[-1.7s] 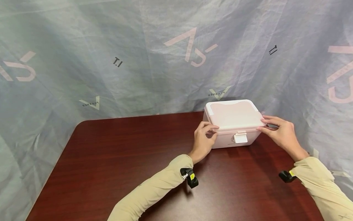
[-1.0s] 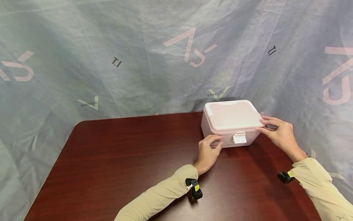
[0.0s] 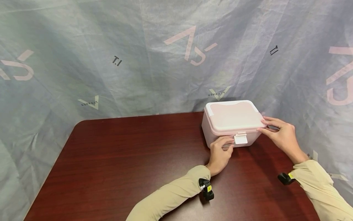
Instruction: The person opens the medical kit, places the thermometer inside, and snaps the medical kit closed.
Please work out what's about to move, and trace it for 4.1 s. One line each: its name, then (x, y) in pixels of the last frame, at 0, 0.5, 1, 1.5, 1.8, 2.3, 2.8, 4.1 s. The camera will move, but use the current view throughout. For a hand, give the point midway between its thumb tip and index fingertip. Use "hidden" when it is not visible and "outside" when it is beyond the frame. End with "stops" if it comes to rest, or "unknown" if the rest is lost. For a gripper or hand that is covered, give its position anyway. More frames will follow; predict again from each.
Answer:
left hand: (235, 143) (239, 142) (241, 139) (241, 137) (242, 135) (241, 137) stops

